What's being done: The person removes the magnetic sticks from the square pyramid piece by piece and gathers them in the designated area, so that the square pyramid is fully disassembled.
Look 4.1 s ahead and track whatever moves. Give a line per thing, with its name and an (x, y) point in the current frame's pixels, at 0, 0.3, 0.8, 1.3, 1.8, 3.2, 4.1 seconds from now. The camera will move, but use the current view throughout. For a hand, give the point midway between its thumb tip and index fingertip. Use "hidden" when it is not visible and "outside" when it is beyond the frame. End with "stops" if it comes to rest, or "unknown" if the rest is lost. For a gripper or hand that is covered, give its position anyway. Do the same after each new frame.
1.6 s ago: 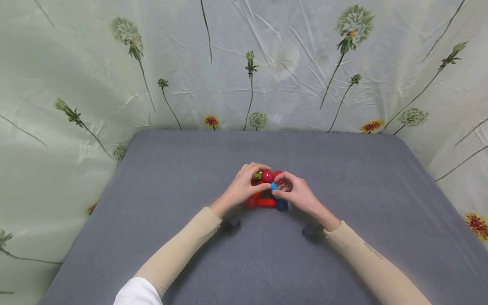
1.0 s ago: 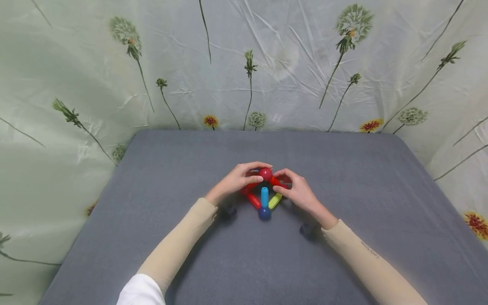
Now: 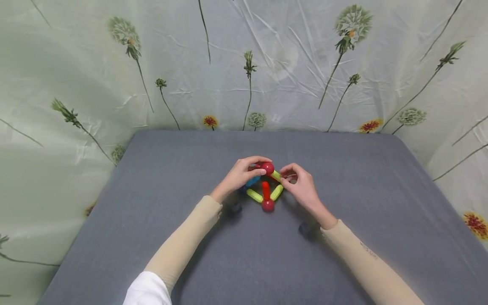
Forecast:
red magnetic ball: (268, 168) (272, 168) (267, 167) (266, 174) (259, 155) (264, 156) (264, 156)
red magnetic ball: (268, 205) (251, 204) (245, 202) stops
dark blue magnetic ball: (244, 188) hidden hidden hidden (246, 177) stops
dark blue magnetic ball: (279, 186) (280, 196) (276, 202) (276, 208) stops
light blue magnetic stick: (252, 181) (255, 171) (254, 173) (253, 175) (253, 175) (253, 175) (224, 154)
red magnetic stick: (266, 191) (254, 190) (249, 190) stops
yellow-green magnetic stick: (277, 176) (275, 180) (271, 187) (273, 195) stops
yellow-green magnetic stick: (255, 196) (246, 191) stops
yellow-green magnetic stick: (277, 192) (265, 198) (260, 200) (260, 205) stops
left hand: (267, 166) (271, 167) (269, 169) (267, 175) (259, 155) (252, 165) (223, 154)
right hand: (276, 178) (274, 183) (270, 191) (273, 177) stops

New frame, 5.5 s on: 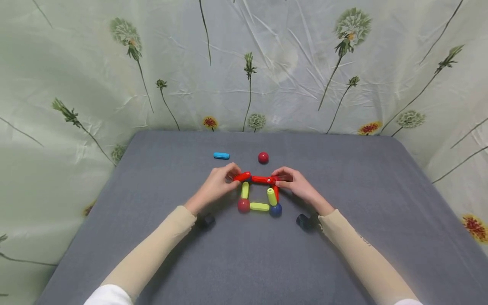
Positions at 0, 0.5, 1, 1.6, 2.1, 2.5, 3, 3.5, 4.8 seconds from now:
dark blue magnetic ball: (247, 178) (247, 178) (247, 178) (247, 178) (247, 178) (247, 178) (247, 178) (247, 178) (250, 159)
red magnetic stick: (242, 177) (223, 161) stops
red magnetic stick: (271, 180) (271, 180) (271, 180) (240, 167) (220, 163) stops
yellow-green magnetic stick: (271, 197) (271, 197) (271, 197) (271, 197) (271, 197) (271, 197) (263, 191) (222, 170) (220, 167)
left hand: (237, 179) (215, 159) (246, 166) (234, 167) (212, 161) (263, 188) (258, 191) (215, 168) (251, 157)

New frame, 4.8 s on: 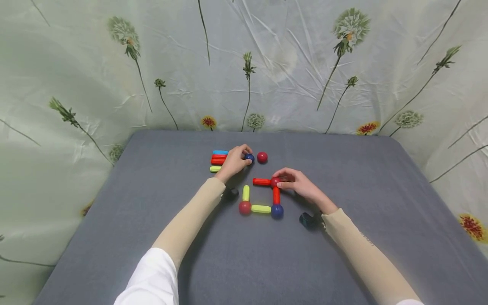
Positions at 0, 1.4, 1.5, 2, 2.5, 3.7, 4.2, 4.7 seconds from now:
red magnetic ball: (245, 208) (245, 208) (245, 208) (245, 208) (245, 208) (249, 190) (248, 169) (251, 171)
red magnetic stick: (262, 182) (219, 174) stops
yellow-green magnetic stick: (246, 193) (246, 193) (246, 193) (246, 193) (236, 184) (214, 179) stops
left hand: (250, 157) (214, 174) (212, 172) (239, 181) (234, 185) (250, 192) (247, 166) (263, 213)

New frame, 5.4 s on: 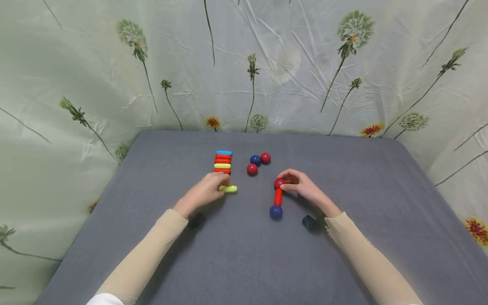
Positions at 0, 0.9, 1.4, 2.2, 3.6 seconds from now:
red magnetic ball: (279, 184) (284, 193) (285, 194) (285, 193) (281, 180)
dark blue magnetic ball: (276, 213) (255, 194) (247, 176) (247, 164) (247, 164)
red magnetic stick: (278, 197) (270, 194) (270, 195) (270, 195) (224, 189)
yellow-green magnetic stick: (228, 189) (218, 180) stops
left hand: (225, 190) (257, 199) (248, 178) (249, 166) (221, 190)
right hand: (277, 183) (280, 192) (280, 194) (280, 193) (278, 179)

